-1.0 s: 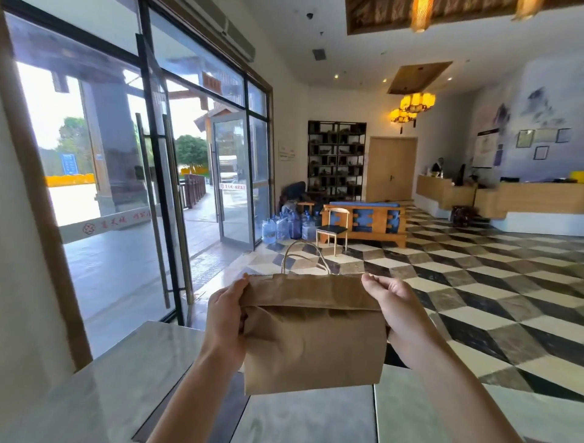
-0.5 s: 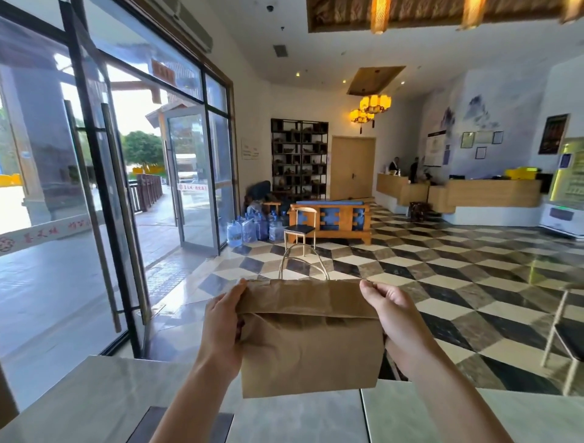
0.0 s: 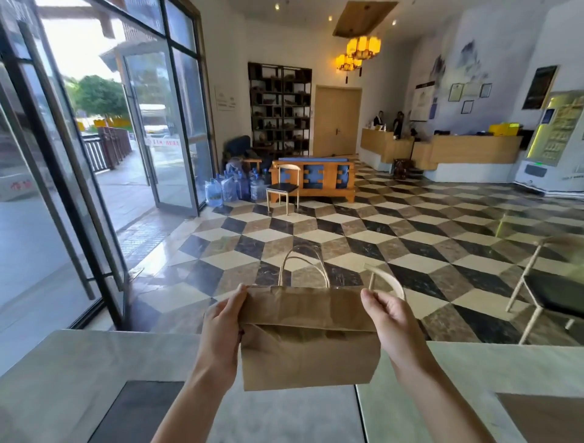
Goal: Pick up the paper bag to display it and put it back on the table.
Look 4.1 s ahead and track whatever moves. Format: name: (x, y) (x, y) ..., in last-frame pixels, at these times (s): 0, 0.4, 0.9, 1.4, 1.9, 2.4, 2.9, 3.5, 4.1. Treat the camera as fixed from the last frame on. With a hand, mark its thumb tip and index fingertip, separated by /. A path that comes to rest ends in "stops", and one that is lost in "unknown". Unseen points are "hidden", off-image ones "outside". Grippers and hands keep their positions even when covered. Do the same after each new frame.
brown paper bag: (309, 336) (325, 405) outside outside stops
left hand: (245, 284)/(255, 307) (270, 365)/(271, 390) (273, 436)/outside outside outside outside outside outside outside
right hand: (364, 289)/(360, 313) (370, 367)/(377, 396) (366, 437)/outside outside outside outside outside outside outside

